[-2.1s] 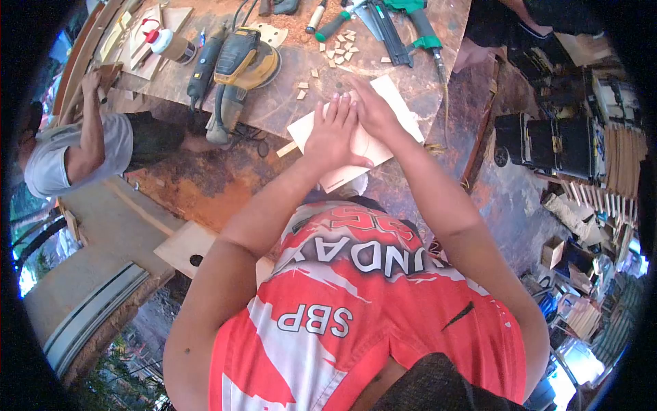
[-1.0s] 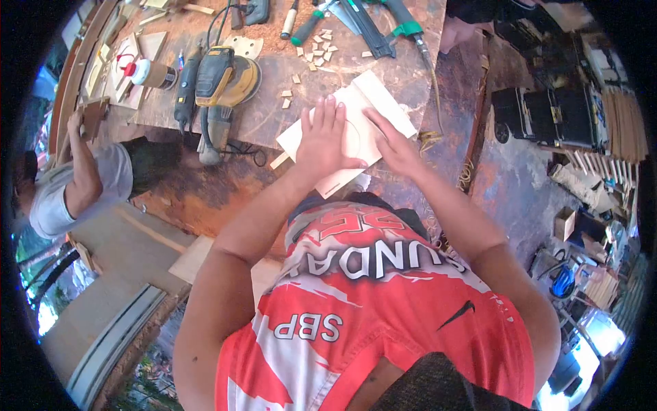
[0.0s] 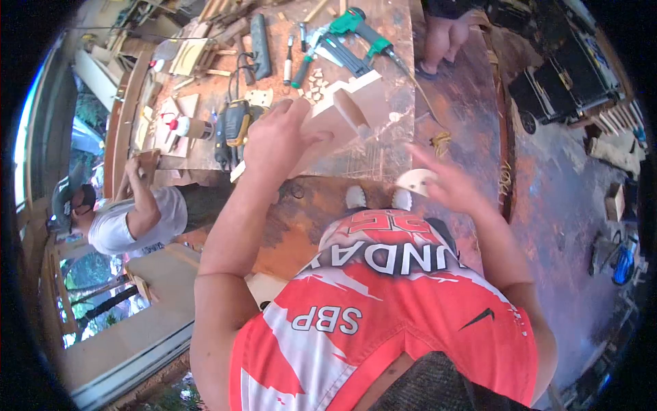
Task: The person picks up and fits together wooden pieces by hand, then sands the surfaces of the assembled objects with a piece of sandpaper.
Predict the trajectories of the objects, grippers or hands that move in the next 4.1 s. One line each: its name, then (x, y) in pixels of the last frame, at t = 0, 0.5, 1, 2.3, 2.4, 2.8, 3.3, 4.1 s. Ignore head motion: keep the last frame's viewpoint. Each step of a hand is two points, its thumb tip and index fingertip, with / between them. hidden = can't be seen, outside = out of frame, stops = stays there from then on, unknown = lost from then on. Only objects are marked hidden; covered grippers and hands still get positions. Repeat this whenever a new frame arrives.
pale wooden panel with round recess: (320, 125) (285, 134) (214, 84) stops
folded white sandpaper disc: (414, 181) (328, 137) (357, 145) (347, 132) (350, 131) (357, 131) (353, 126) (352, 124)
left hand: (326, 135)/(302, 111) (283, 134)/(258, 115) (200, 91)/(200, 86) (206, 95)/(218, 91) (206, 87)/(216, 85) (207, 22)/(213, 26) (216, 6)/(223, 10) (205, 7)/(207, 12)
right hand: (429, 180)/(410, 144) (335, 115)/(289, 75) (365, 139)/(352, 114) (358, 125)/(359, 110) (361, 124)/(361, 112) (367, 125)/(372, 124) (367, 121)/(372, 124) (365, 117)/(371, 122)

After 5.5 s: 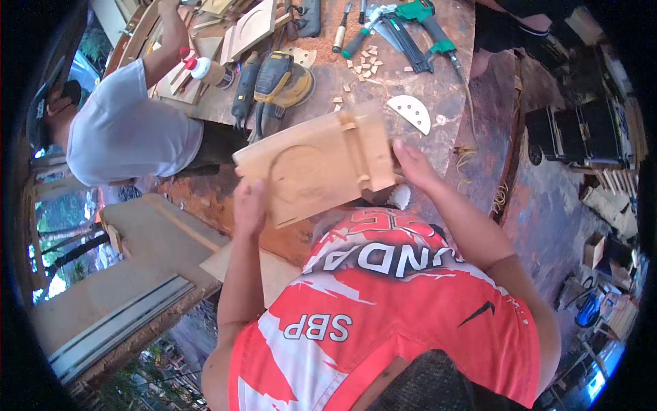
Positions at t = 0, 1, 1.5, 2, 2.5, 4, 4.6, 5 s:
folded white sandpaper disc: (410, 112) (429, 112) (439, 115) stops
yellowish wooden panel with round recess and rails: (316, 164) (334, 149) (375, 27) outside outside outside stops
left hand: (259, 178)/(264, 170) (286, 148)/(299, 146) (316, 67)/(347, 58) (256, 10)/outside outside/(223, 0) outside outside outside
right hand: (389, 140)/(381, 142) (426, 124)/(432, 102) (344, 128)/(333, 138) (400, 93)/(379, 110) (415, 126)/(424, 104) (413, 126)/(422, 107) stops

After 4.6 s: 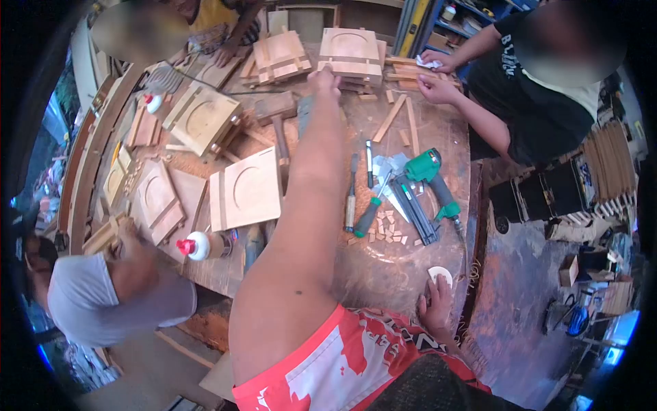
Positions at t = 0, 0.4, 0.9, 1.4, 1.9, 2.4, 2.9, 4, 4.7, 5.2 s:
yellowish wooden panel with round recess and rails: (202, 118) (202, 118) (202, 118) (201, 117) (206, 101) (242, 91) (195, 112) (194, 97) (366, 171) (421, 289)
yellowish wooden panel with round recess and rails: (201, 134) (201, 134) (201, 134) (201, 134) (201, 134) (201, 134) (201, 134) (221, 129) hidden hidden
left hand: (329, 62)/(326, 63) (334, 54)/(334, 54) (272, 51)/(270, 50) (196, 130)/(183, 139) (199, 112)/(194, 116) (230, 109)/(228, 114) (186, 120)/(179, 129) (185, 115)/(195, 106) (308, 214)/(317, 149) (376, 329)/(378, 275)
right hand: (424, 296)/(432, 279) (423, 297)/(431, 279) (421, 296)/(429, 279) (422, 295)/(429, 279) (422, 296)/(430, 278) (422, 297)/(429, 280) (424, 295)/(431, 278) (425, 297)/(432, 280) (426, 297)/(434, 282) (438, 290)/(442, 274)

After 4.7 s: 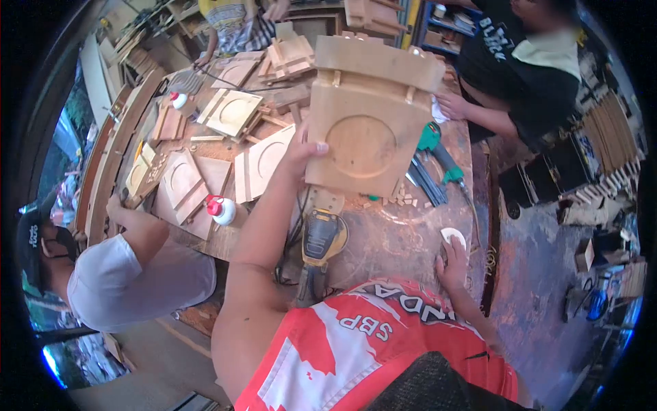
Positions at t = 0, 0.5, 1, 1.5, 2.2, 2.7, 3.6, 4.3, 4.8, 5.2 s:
yellowish wooden panel with round recess and rails: (370, 118) (423, 215) (447, 255) (422, 304) hidden hidden hidden hidden hidden hidden
yellowish wooden panel with round recess and rails: hidden hidden (493, 248) (447, 283) (430, 276) stops
left hand: (326, 145)/(331, 107) (392, 257)/(390, 211) (432, 296)/(425, 262) (398, 258)/(400, 250) (403, 264)/(405, 251) (400, 262)/(404, 250) (398, 262)/(405, 251) (396, 260)/(404, 248) (394, 260)/(404, 247) (399, 272)/(407, 260)
right hand: (440, 257)/(447, 240) (451, 249)/(453, 233) (466, 274)/(469, 242) (451, 264)/(455, 253) (448, 265)/(444, 255) stops

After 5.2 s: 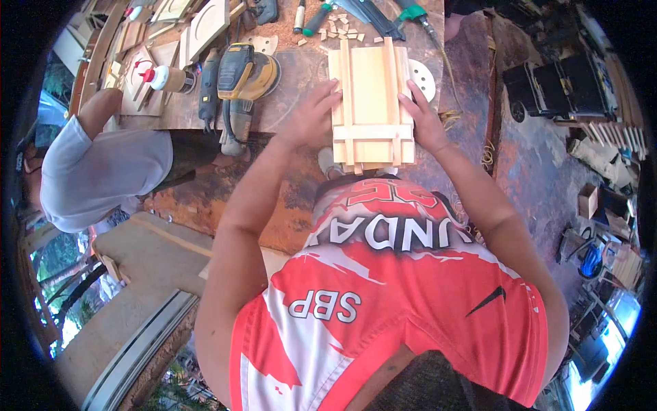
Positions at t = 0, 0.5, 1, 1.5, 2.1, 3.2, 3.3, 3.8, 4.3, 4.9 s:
yellowish wooden panel with round recess and rails: hidden (372, 133) (365, 125) (365, 120) hidden (318, 36) outside outside outside outside
yellowish wooden panel with round recess and rails: (372, 106) (402, 87) (352, 8) (271, 40) (356, 82) outside outside outside stops
left hand: (335, 109)/(340, 89) (359, 56)/(371, 42) outside/(301, 1) (219, 51)/(234, 52) (280, 80)/(297, 79) outside outside outside outside outside
right hand: (409, 115)/(400, 93) (413, 87)/(401, 76) (394, 119)/(393, 92) (395, 103)/(382, 90) (405, 68)/(395, 65) outside outside (346, 84)/(351, 58) (345, 85)/(350, 66) (347, 84)/(347, 64)

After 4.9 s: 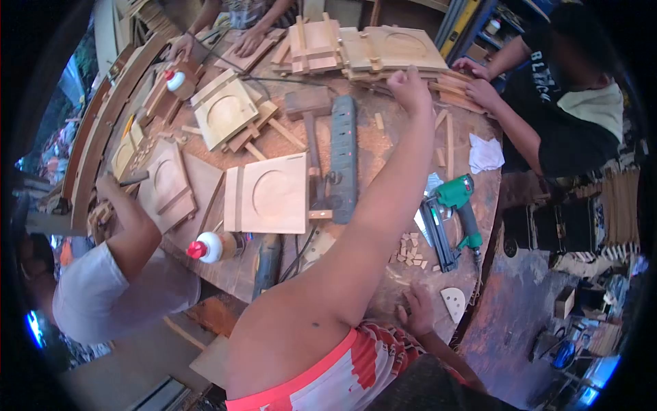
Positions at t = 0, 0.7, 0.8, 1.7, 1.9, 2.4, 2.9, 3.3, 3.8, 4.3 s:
yellowish wooden panel with round recess and rails: (385, 78) (394, 75) (395, 77) (399, 68) stops
pinkish wooden panel with round recess and rails: (313, 45) (313, 45) (313, 45) (313, 45) (313, 45) (320, 41) (252, 29) (275, 38) (469, 220) (454, 281)
left hand: (406, 60)/(396, 63) (364, 48)/(362, 53) (365, 49)/(365, 52) (417, 67)/(412, 81) (346, 43)/(334, 36) (311, 53)/(317, 39) (236, 58)/(237, 55) (232, 88)/(244, 61) (403, 192)/(425, 184) (293, 50)/(279, 52)
right hand: (400, 307)/(406, 290) (400, 304)/(407, 290) (400, 305)/(406, 290) (399, 306)/(405, 290) (401, 305)/(407, 289) (401, 306)/(407, 289) (402, 306)/(406, 290) (403, 305)/(409, 288) (472, 270)/(467, 244) (460, 312)/(457, 294)

